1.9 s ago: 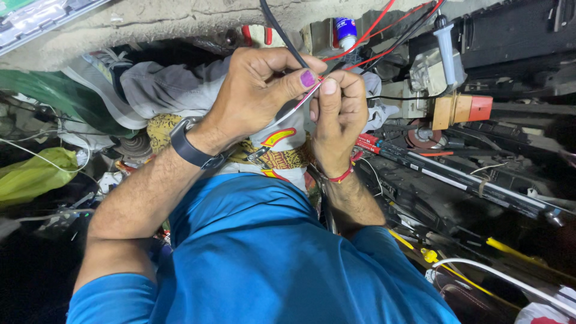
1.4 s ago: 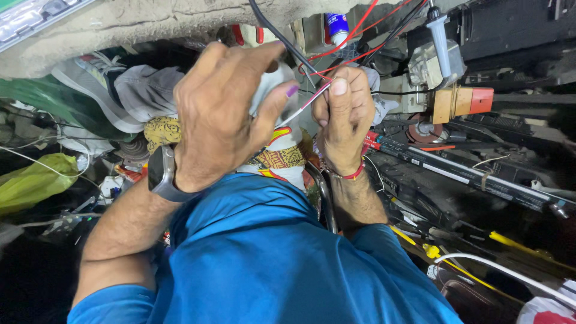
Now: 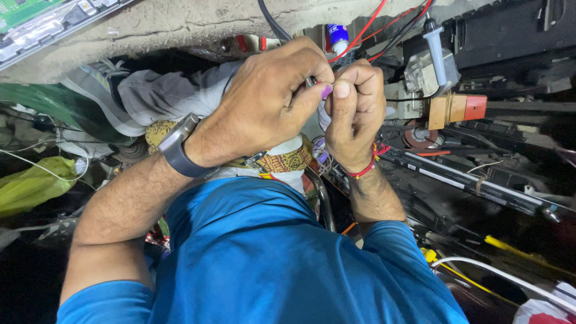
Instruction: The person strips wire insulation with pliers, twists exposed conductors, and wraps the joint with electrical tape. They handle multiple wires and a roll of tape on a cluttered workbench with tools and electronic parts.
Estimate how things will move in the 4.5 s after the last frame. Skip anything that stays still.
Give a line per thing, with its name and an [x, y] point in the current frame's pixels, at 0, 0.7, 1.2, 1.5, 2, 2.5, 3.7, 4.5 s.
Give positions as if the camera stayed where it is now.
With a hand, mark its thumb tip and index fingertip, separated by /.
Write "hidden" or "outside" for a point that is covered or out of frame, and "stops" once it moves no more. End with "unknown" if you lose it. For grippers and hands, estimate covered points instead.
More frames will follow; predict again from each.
black cable with stripped end: [274, 23] [275, 25] [268, 33] [258, 31] [264, 35] [269, 38] [245, 9] outside
left hand: [323, 91]/[320, 81] [324, 88]/[322, 80] [311, 93]/[315, 82] [300, 89]/[304, 79] [302, 99]/[306, 87] [300, 101]/[306, 88] [297, 98]/[295, 87] [293, 80]/[290, 64]
right hand: [342, 84]/[342, 82] [336, 82]/[342, 80] [331, 85]/[340, 73] [327, 89]/[339, 66] [323, 95]/[329, 92] [322, 95]/[329, 94] [309, 89]/[319, 87] [318, 61]/[319, 62]

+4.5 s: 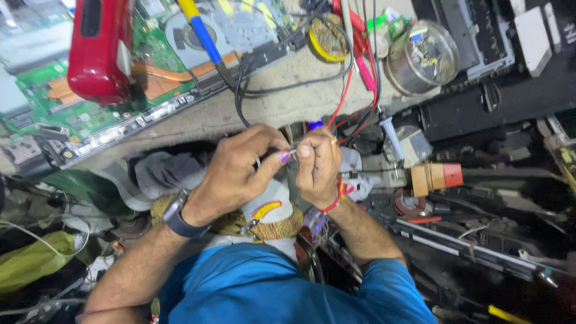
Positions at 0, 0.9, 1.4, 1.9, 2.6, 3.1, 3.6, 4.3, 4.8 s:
black cable with stripped end: [239, 103] [224, 108] [237, 122] [240, 125] [249, 131] [254, 134] [259, 134] [249, 136] [256, 128]
thin white cable with colored wires: hidden [235, 165] [221, 161] [209, 171] hidden hidden hidden [218, 176] [220, 167]
roll of black electrical tape: hidden hidden hidden hidden [277, 156] [276, 160] [276, 175] [279, 177] [268, 163]
left hand: [285, 162]/[284, 151] [226, 155]/[224, 150] [237, 156]/[228, 142] [237, 162]/[224, 153] [249, 167]/[248, 158] [254, 174]/[255, 163] [256, 175]/[251, 165] [245, 166]/[230, 149] [238, 163]/[233, 156]
right hand: [304, 148]/[305, 148] [258, 164]/[263, 154] unknown

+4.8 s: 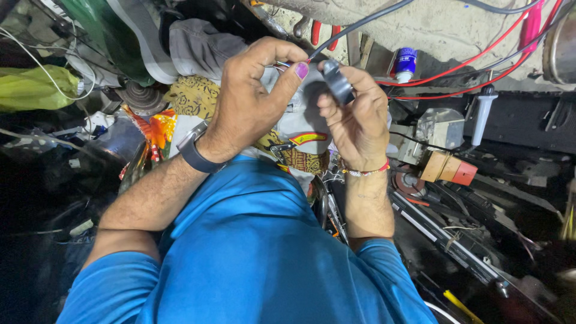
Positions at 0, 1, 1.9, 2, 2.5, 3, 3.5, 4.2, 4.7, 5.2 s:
black cable with stripped end: [349, 28] [352, 16] [360, 32] [361, 32] [354, 32] [349, 34] [355, 36] [367, 48] [358, 60] [371, 61]
thin white cable with colored wires: [280, 66] hidden [276, 86] [279, 88] [270, 75] [268, 78] [276, 82] hidden hidden hidden
roll of black electrical tape: [337, 84] [317, 72] [319, 69] [321, 72] [312, 77] [303, 74] [299, 46] [316, 71] [307, 76] [330, 106]
left hand: [304, 70]/[302, 57] [297, 66]/[299, 53] [310, 89]/[312, 77] [312, 92]/[313, 77] [299, 68]/[294, 59] [290, 73]/[284, 69] [305, 80]/[296, 75] [302, 84]/[292, 82] [301, 84]/[293, 85] [306, 93]/[302, 91]
right hand: [363, 92]/[342, 75] [325, 83]/[313, 92] [316, 78]/[313, 94] [316, 75]/[316, 92] [314, 80]/[304, 84] [303, 97]/[304, 92] [308, 72]/[309, 58] [339, 91]/[321, 41] [309, 99]/[323, 61] [357, 109]/[327, 59]

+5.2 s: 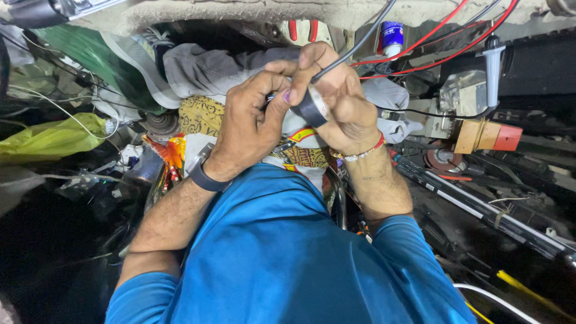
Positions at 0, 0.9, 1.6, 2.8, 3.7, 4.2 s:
black cable with stripped end: [351, 51] [376, 16] [383, 2] [356, 8] outside outside
roll of black electrical tape: [311, 106] [315, 87] [321, 80] [347, 78] [383, 64] [346, 26]
left hand: [291, 94]/[288, 92] [299, 87]/[290, 81] [305, 81]/[311, 66] [324, 86]/[310, 80] [319, 43]/[298, 34] [287, 71]/[310, 11]
right hand: [337, 106]/[303, 57] [301, 112]/[311, 100] [305, 97]/[309, 64] [324, 106]/[334, 68] [372, 65]/[387, 60] [316, 39]/[343, 6]

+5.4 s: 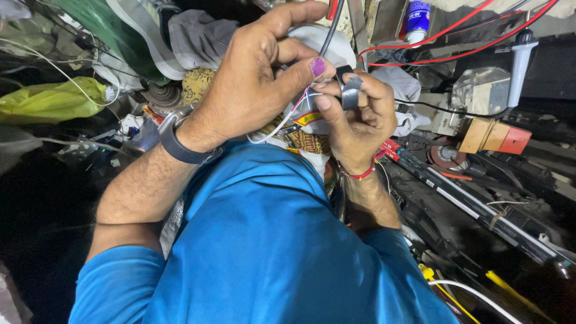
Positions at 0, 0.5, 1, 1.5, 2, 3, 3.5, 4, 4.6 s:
black cable with stripped end: [332, 31] [313, 41] [311, 30] [313, 28] [314, 31] [331, 30] [335, 32] [327, 34] [330, 36]
thin white cable with colored wires: [277, 129] [276, 122] [273, 73] hidden hidden hidden hidden hidden hidden
roll of black electrical tape: [348, 89] [323, 85] [318, 78] [324, 76] [295, 84] [311, 82] [299, 79] [289, 83] [284, 56]
left hand: [320, 68]/[321, 5] [285, 83]/[295, 56] [274, 80]/[270, 54] [271, 75]/[272, 62] [269, 72]/[264, 68] [281, 85]/[277, 82] [279, 93]/[279, 80] [267, 89]/[272, 67] [291, 97]/[286, 86]
right hand: [322, 98]/[351, 78] [295, 79]/[322, 75] [287, 68]/[315, 64] [289, 70]/[320, 62] [300, 96]/[298, 81] [301, 85]/[329, 66] [299, 76]/[300, 64] [290, 80]/[292, 63] [296, 75]/[303, 47]

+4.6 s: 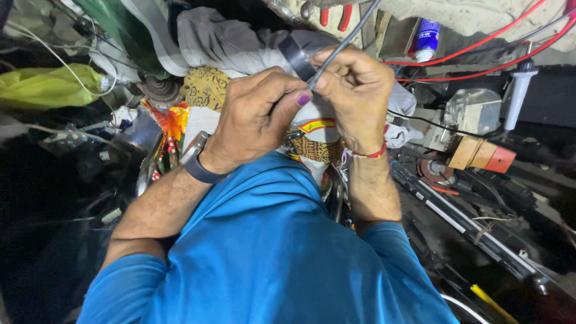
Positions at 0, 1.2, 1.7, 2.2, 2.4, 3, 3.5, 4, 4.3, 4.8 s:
black cable with stripped end: [347, 40] [369, 19] [355, 11] [339, 10] [332, 43] [338, 44] [355, 52] [334, 34] [342, 25] [367, 11]
thin white cable with colored wires: hidden hidden hidden [291, 121] [281, 132] [295, 123] [303, 112] [312, 101] [304, 92] [317, 81]
roll of black electrical tape: [298, 58] [320, 74] [322, 74] [331, 67] [332, 88] [338, 93] [338, 93] [341, 85] [326, 85] [366, 80]
left hand: [304, 99]/[301, 88] [297, 90]/[295, 81] [306, 87]/[295, 42] [316, 83]/[295, 68] [315, 88]/[301, 79] [326, 71]/[329, 71] [325, 94]/[318, 70] [324, 79]/[324, 39] [319, 63]/[332, 19] [344, 66]/[346, 32]
right hand: [310, 76]/[317, 50] [318, 91]/[340, 55] [302, 92]/[318, 78] [315, 98]/[321, 76] [317, 100]/[324, 89] [329, 89]/[338, 109] [315, 88]/[324, 89] [326, 97]/[328, 94] [316, 102]/[331, 87] [331, 63]/[348, 68]

